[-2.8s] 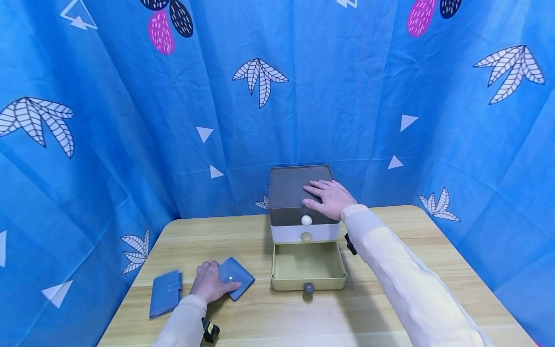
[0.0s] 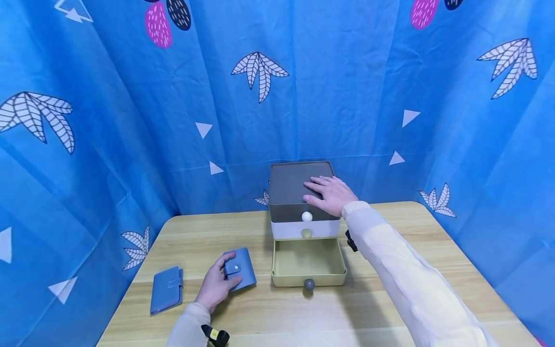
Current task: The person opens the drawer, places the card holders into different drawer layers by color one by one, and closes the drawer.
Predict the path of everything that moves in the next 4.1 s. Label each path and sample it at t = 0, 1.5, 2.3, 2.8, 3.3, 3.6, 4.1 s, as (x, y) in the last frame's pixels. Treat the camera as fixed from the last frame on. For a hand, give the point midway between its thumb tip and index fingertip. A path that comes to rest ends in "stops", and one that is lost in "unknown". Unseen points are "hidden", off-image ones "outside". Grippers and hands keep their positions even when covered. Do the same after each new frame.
blue card holder with snap button: (240, 269) (265, 257) (287, 257) (297, 256) (306, 257) (311, 257) (320, 258)
left hand: (234, 266) (259, 253) (278, 249) (289, 246) (299, 251) (305, 253) (312, 256)

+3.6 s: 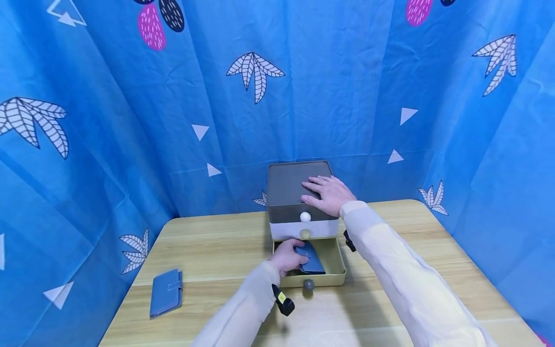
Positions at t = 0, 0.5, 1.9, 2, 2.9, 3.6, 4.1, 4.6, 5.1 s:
blue card holder with snap button: (310, 258) (319, 259) (327, 258) (327, 258) (323, 257) stops
left hand: (304, 254) (312, 257) (322, 261) (323, 261) (319, 253) (287, 251) (236, 255) (184, 264) (174, 275)

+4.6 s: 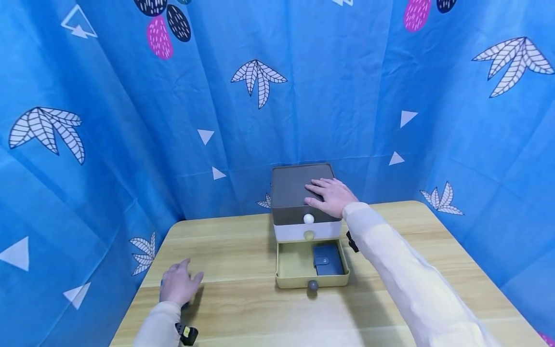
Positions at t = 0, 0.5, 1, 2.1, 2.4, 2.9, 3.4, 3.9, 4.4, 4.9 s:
blue card holder with strap: (172, 290) (174, 288) (174, 288) (211, 280) (225, 277) (241, 275) (241, 274) (242, 276) stops
left hand: (190, 268) (180, 279) (179, 281) (217, 274) (232, 270) (247, 268) (247, 268) (235, 267) (236, 270) (239, 272)

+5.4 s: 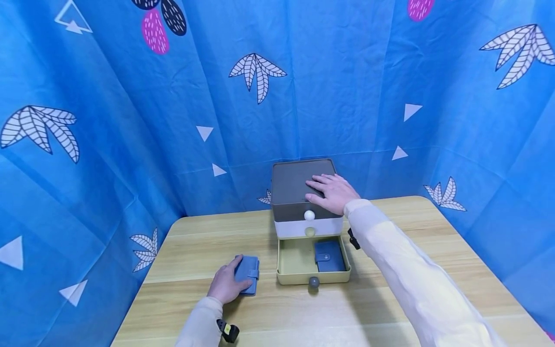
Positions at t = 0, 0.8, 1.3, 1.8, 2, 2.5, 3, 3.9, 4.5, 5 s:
blue card holder with strap: (246, 275) (246, 277) (248, 280) (248, 276) (248, 272) (251, 264) (260, 259) (278, 257) (289, 255) (293, 256)
left hand: (242, 269) (241, 269) (243, 275) (242, 271) (241, 268) (244, 260) (252, 255) (271, 253) (283, 249) (288, 250)

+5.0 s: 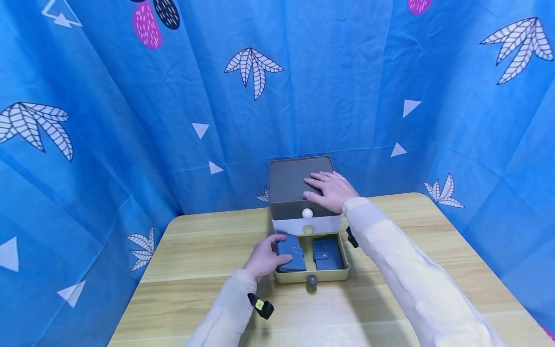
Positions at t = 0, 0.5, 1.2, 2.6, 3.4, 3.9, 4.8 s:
left hand: (285, 247) (290, 248) (298, 252) (298, 253) (298, 270) (299, 280) (307, 288)

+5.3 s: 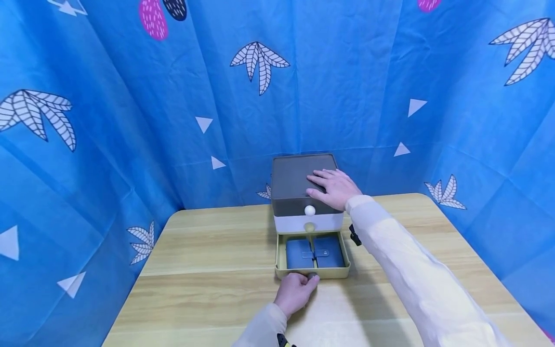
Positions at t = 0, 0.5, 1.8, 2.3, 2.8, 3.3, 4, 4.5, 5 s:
yellow-green drawer with gray knob: (312, 258) (312, 259) (311, 254) (310, 253) (311, 251) (311, 248) (313, 247) (310, 244) (310, 241)
left hand: (309, 288) (309, 285) (307, 278) (306, 273) (307, 269) (308, 264) (312, 259) (314, 252) (311, 247)

